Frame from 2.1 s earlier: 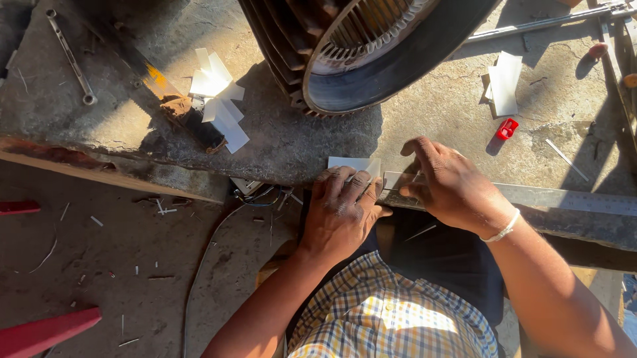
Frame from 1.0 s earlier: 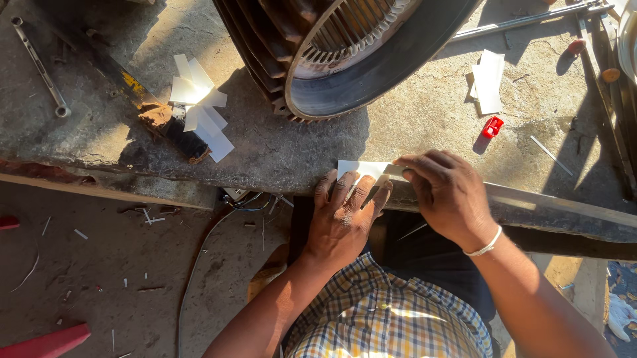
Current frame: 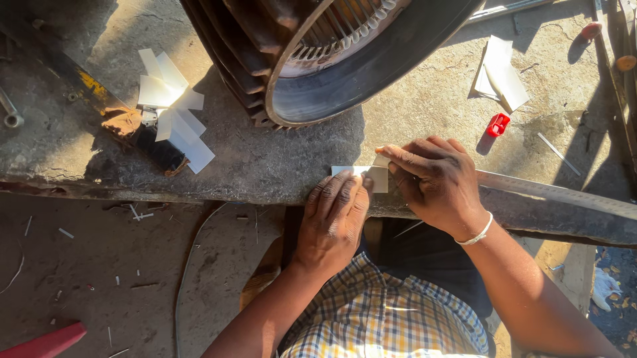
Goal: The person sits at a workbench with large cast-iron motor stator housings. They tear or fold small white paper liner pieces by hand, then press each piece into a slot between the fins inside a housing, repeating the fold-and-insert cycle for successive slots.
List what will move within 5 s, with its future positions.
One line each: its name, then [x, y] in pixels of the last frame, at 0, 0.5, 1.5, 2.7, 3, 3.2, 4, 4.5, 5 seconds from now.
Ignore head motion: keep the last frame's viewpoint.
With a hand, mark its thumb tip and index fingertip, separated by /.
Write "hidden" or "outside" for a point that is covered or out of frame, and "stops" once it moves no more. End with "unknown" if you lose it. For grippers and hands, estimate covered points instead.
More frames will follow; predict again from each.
long steel ruler: [565, 196] [591, 212] [581, 202] [585, 202] [607, 215] [594, 218] [531, 209] stops
white paper liner piece: [359, 178] [370, 192] [366, 183] [372, 185] [355, 208] [356, 232] [332, 231] [369, 258] [324, 72]
left hand: [361, 207]/[371, 183] [395, 234]/[385, 216] [398, 233]/[395, 197] [373, 219]/[378, 194] [359, 231]/[359, 215] [350, 251]/[359, 239] [305, 173]/[304, 158] [340, 255]/[340, 229] [344, 229]/[340, 206]
right hand: [395, 171]/[380, 152] [428, 188]/[421, 177] [414, 182]/[405, 166] [411, 192]/[398, 174] [404, 226]/[400, 197] [391, 226]/[390, 199] [370, 307]/[373, 288] [352, 289]/[364, 255] [326, 79]/[340, 71]

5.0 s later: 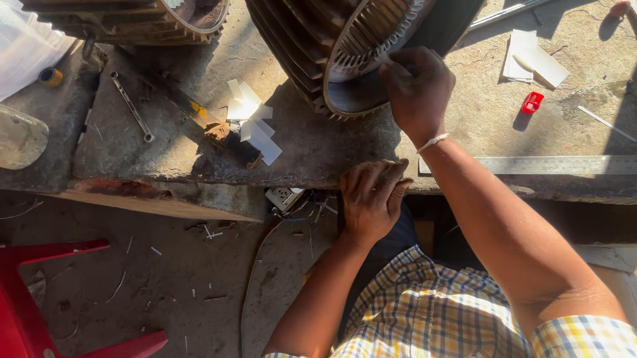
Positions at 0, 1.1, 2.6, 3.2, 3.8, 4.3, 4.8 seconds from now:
white paper liner piece: [542, 66] [542, 66] [542, 66] [542, 66] [534, 50] [447, 215] [451, 234]
left hand: [410, 181]/[405, 160] [412, 180]/[405, 159] [413, 175]/[412, 162] [412, 175]/[412, 164] [414, 179]/[415, 166] [443, 209]/[441, 185] [445, 214]/[444, 200]
right hand: [386, 66]/[396, 59] [374, 63]/[383, 69] [397, 58]/[408, 48] [388, 60]/[405, 42] [525, 65]/[539, 39] [461, 210]/[450, 184] [460, 215]/[458, 211]

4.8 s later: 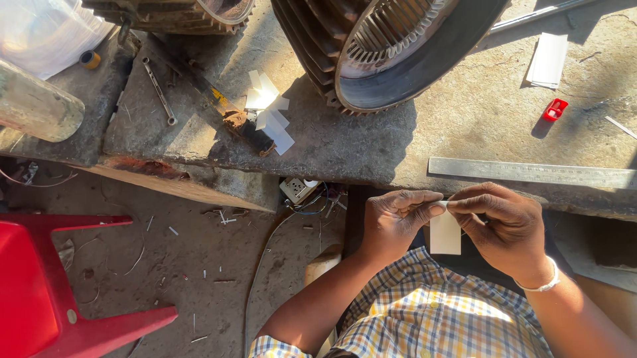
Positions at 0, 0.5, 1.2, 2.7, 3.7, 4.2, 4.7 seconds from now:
white paper liner piece: [445, 230] [447, 239] [449, 243] [446, 250] [437, 248] [445, 256] [451, 254]
left hand: [439, 209]/[440, 195] [442, 218]/[442, 208] [445, 223]/[444, 213] [438, 249]/[437, 247] [423, 232]/[428, 215] [428, 235]/[430, 222] [438, 233]/[440, 223]
right hand: [454, 211]/[452, 206] [454, 221]/[452, 209] [457, 222]/[454, 214] [453, 243]/[449, 234] [459, 245]/[456, 222] [451, 237]/[449, 231] [453, 237]/[451, 226]

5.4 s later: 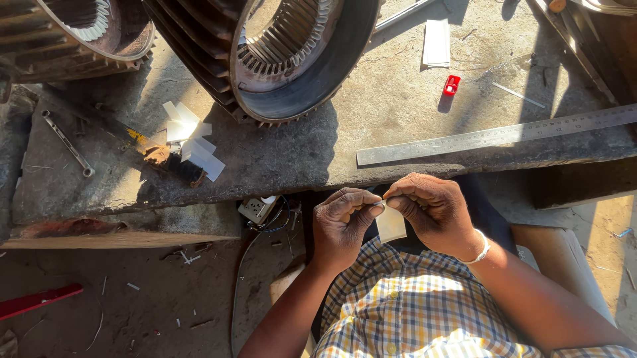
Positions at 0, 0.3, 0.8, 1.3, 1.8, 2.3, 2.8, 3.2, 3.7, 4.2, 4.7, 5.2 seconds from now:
long steel ruler: [530, 130] [530, 130] [530, 130] [530, 130] [530, 130] [524, 134] [541, 123] [529, 135] [522, 118] [535, 124] [559, 122] [543, 120]
white paper liner piece: [390, 223] [380, 214] [381, 227] [380, 235] [380, 236] [314, 171] [338, 161] [341, 153] [347, 154] [347, 151] [359, 158] [353, 155]
left hand: [379, 209]/[379, 202] [376, 209]/[375, 203] [371, 219]/[375, 212] [373, 228]/[372, 223] [375, 231]/[373, 226] [335, 185]/[338, 181] [371, 194]/[363, 167] [355, 181]/[368, 154] [354, 181]/[371, 155] [359, 177]/[351, 151] [365, 188]/[374, 173] [359, 187]/[365, 163]
right hand: [391, 203]/[388, 199] [391, 203]/[385, 198] [389, 211]/[386, 212] [395, 228]/[390, 222] [391, 239]/[387, 230] [377, 172]/[376, 141] [381, 135]/[380, 131] [379, 157]/[356, 140] [370, 125]/[354, 112] [383, 163]/[362, 144] [397, 135]/[388, 131] [391, 135]/[386, 129]

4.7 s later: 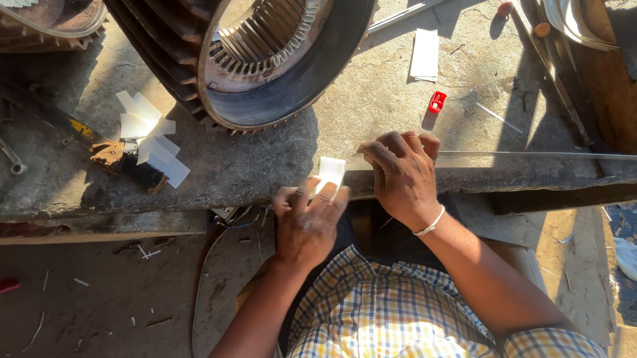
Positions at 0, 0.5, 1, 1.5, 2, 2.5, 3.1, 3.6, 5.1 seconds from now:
long steel ruler: [527, 155] [515, 154] [510, 156] [510, 147] [511, 150] [478, 153] [472, 157] stops
white paper liner piece: [329, 175] [324, 171] [326, 168] [328, 166] [328, 166] [326, 202] [324, 206] [329, 203] hidden
left hand: [334, 206]/[344, 191] [328, 205]/[336, 181] [353, 204]/[350, 175] [329, 196]/[352, 170] [340, 196]/[333, 170] [320, 208]/[321, 198] [326, 218]/[315, 193] [310, 211]/[305, 186] [317, 196]/[315, 182]
right hand: [371, 156]/[362, 151] [365, 155]/[359, 149] [365, 165]/[349, 151] [354, 143]/[344, 133] [360, 173]/[348, 161] [331, 180]/[318, 164] [331, 236]/[320, 212] [314, 223]/[314, 195] [269, 67]/[275, 65]

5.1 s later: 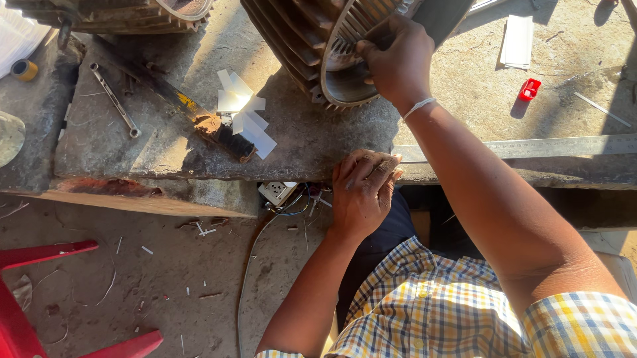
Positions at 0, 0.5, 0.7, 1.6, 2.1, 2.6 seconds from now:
right hand: [361, 42]/[367, 41] [363, 48]/[376, 56] [364, 58]/[378, 65] [367, 45]/[387, 33] [374, 46]/[378, 37] [508, 41]/[547, 18]

